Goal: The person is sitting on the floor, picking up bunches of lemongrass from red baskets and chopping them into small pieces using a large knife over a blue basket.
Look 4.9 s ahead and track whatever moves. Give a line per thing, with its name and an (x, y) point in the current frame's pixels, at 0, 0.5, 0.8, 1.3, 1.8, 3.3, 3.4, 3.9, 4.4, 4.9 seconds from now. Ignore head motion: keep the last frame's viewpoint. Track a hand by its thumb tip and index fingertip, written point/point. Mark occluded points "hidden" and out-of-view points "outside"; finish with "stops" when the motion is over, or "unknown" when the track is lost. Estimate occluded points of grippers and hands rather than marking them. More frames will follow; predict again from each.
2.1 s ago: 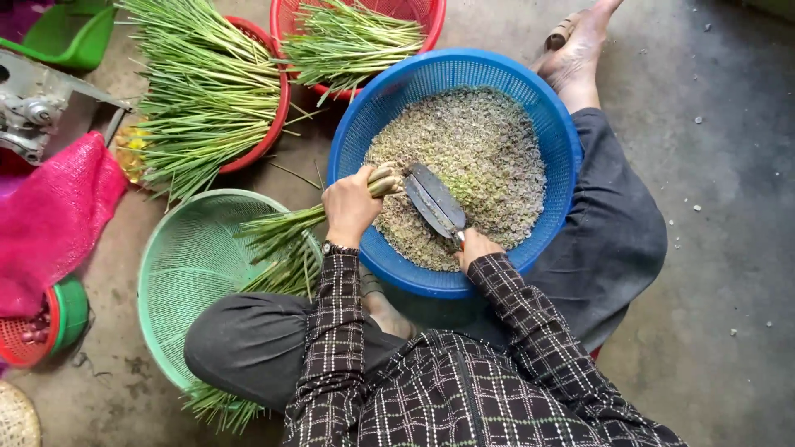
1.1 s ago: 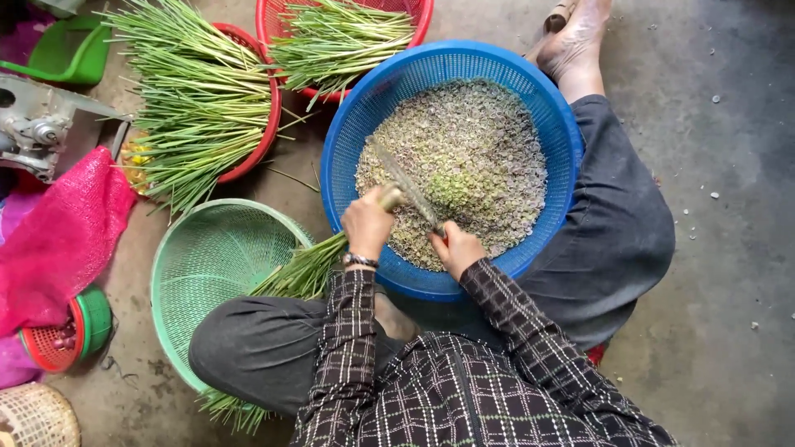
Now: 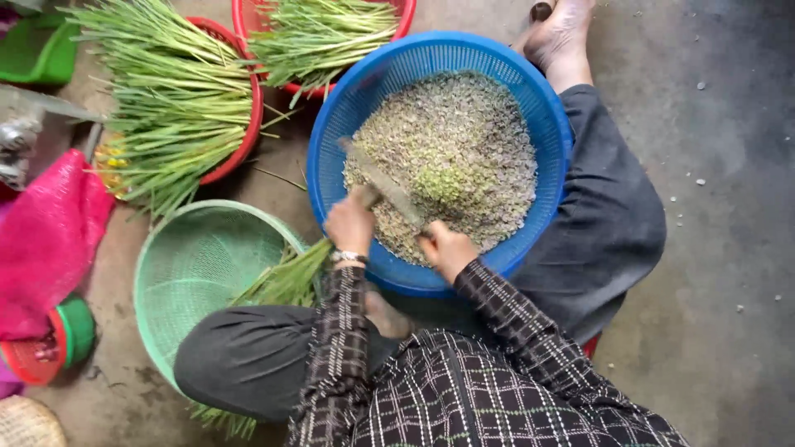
left hand: (360, 211)/(363, 197) (369, 214)/(373, 197) (373, 217)/(372, 199) (394, 222)/(395, 205) (366, 207)/(367, 195) (373, 225)/(372, 215) (363, 215)/(363, 206) (375, 220)/(380, 206) (377, 228)/(379, 213) (359, 211)/(360, 201)
right hand: (420, 244)/(434, 240) (422, 241)/(437, 240) (438, 217)/(435, 229) (422, 223)/(422, 230) (411, 240)/(410, 245) (401, 242)/(412, 244) (403, 246)/(414, 249) (413, 239)/(421, 243) (409, 233)/(420, 234) (409, 247)/(415, 246)

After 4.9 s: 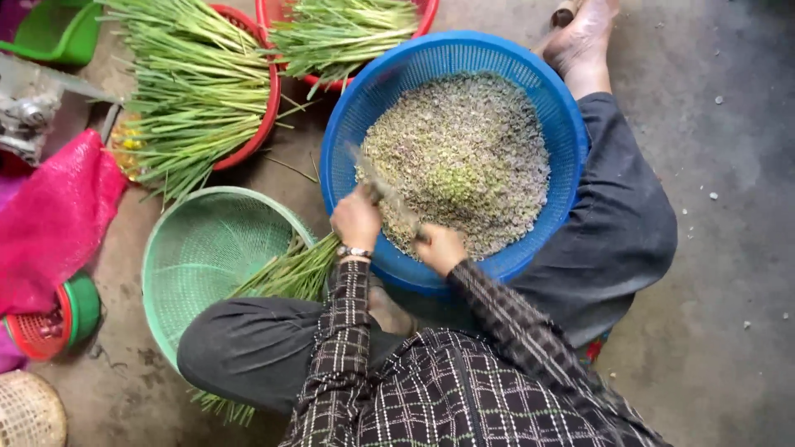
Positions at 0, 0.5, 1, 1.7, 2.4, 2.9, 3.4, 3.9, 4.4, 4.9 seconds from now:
left hand: (368, 205)/(370, 195) (395, 221)/(395, 212) (392, 225)/(394, 213) (376, 208)/(379, 200) (387, 211)/(389, 205) (388, 208)/(389, 200) (401, 217)/(401, 206) (369, 200)/(381, 183) (364, 222)/(366, 198) (371, 211)/(369, 204)
right hand: (416, 244)/(422, 243) (425, 232)/(435, 232) (422, 231)/(429, 229) (421, 245)/(432, 246) (417, 242)/(423, 241) (419, 237)/(426, 236) (419, 231)/(430, 230) (427, 237)/(447, 242) (425, 240)/(443, 242) (421, 253)/(432, 248)

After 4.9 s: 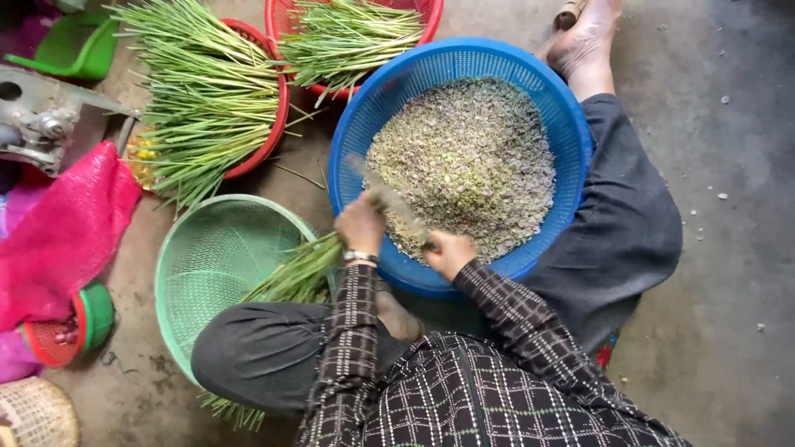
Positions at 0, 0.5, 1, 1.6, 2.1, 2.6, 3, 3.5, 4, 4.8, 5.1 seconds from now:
left hand: (374, 212)/(373, 206) (400, 222)/(401, 220) (385, 222)/(388, 224) (374, 206)/(370, 207) (397, 227)/(397, 220) (369, 208)/(366, 207) (381, 214)/(380, 207) (431, 240)/(432, 222) (423, 252)/(429, 224) (418, 234)/(417, 216) (393, 217)/(398, 200)
right hand: (423, 255)/(435, 250) (430, 236)/(439, 234) (422, 241)/(429, 240) (416, 244)/(424, 242) (424, 231)/(428, 229) (426, 256)/(428, 250) (425, 251)/(424, 245) (435, 218)/(442, 220) (417, 235)/(426, 218) (422, 218)/(440, 228) (424, 215)/(441, 224)

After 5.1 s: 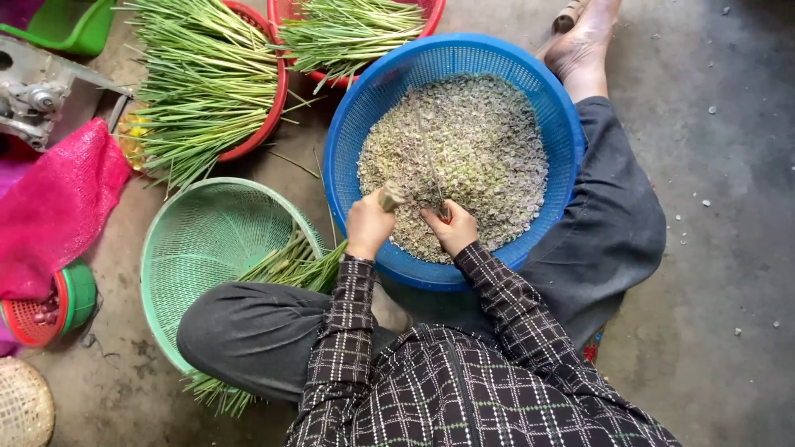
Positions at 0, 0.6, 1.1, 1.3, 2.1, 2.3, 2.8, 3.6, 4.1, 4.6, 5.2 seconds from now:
left hand: (388, 215)/(393, 198) (384, 209)/(386, 206) (392, 207)/(392, 207) (405, 227)/(405, 223) (371, 204)/(378, 197) (399, 223)/(401, 220) (387, 207)/(386, 206) (362, 207)/(364, 217) (373, 218)/(376, 219) (390, 233)/(393, 229) (390, 228)/(395, 228)
right hand: (419, 213)/(435, 222) (410, 244)/(427, 248) (415, 245)/(425, 242) (418, 230)/(428, 232) (410, 247)/(423, 248) (413, 232)/(424, 235) (417, 247)/(431, 253) (417, 246)/(431, 252) (420, 248)/(431, 246) (425, 242)/(431, 242) (427, 245)/(437, 243)

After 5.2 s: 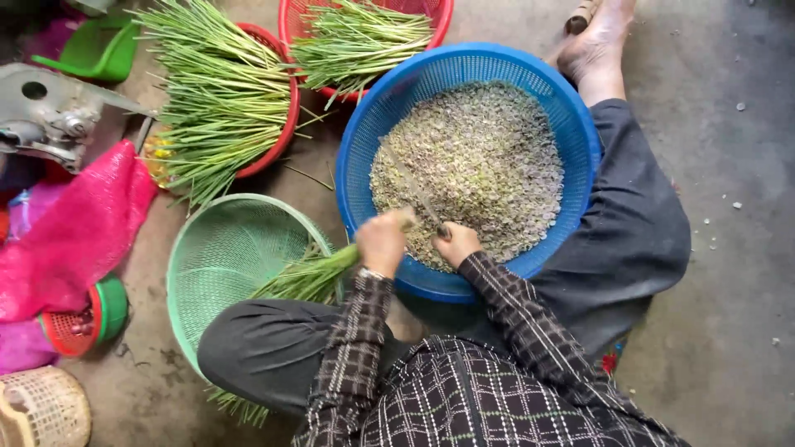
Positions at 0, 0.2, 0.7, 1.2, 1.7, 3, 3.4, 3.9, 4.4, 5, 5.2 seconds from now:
left hand: (395, 227)/(400, 226) (390, 226)/(381, 227) (414, 237)/(408, 219) (375, 219)/(383, 204) (383, 222)/(390, 203) (411, 218)/(415, 208) (436, 235)/(431, 223) (438, 244)/(431, 231) (421, 252)/(415, 249) (395, 219)/(398, 213) (379, 204)/(380, 203)
right hand: (433, 243)/(443, 240) (423, 244)/(432, 242) (435, 228)/(443, 230) (430, 237)/(441, 237) (430, 239)/(441, 235) (435, 231)/(443, 230) (433, 225)/(445, 228) (419, 222)/(442, 232) (418, 225)/(435, 226) (417, 237)/(437, 241) (418, 250)/(436, 253)

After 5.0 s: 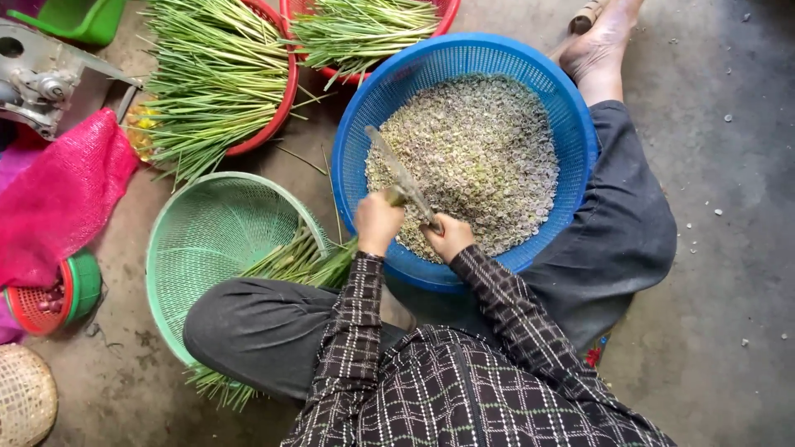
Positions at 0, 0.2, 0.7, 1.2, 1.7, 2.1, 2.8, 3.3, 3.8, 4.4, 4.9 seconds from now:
left hand: (398, 208)/(401, 202) (383, 192)/(384, 191) (411, 219)/(416, 213) (380, 193)/(386, 187) (418, 210)/(419, 206) (401, 213)/(399, 207) (408, 219)/(408, 206) (396, 223)/(402, 217) (397, 202)/(391, 198) (412, 213)/(415, 204) (408, 218)/(404, 200)
right hand: (419, 228)/(438, 232) (419, 240)/(437, 244) (426, 226)/(438, 230) (421, 241)/(437, 245) (429, 224)/(440, 227) (419, 232)/(432, 235) (424, 228)/(437, 232) (428, 230)/(435, 229) (431, 234)/(439, 236) (437, 226)/(444, 224) (435, 210)/(446, 210)

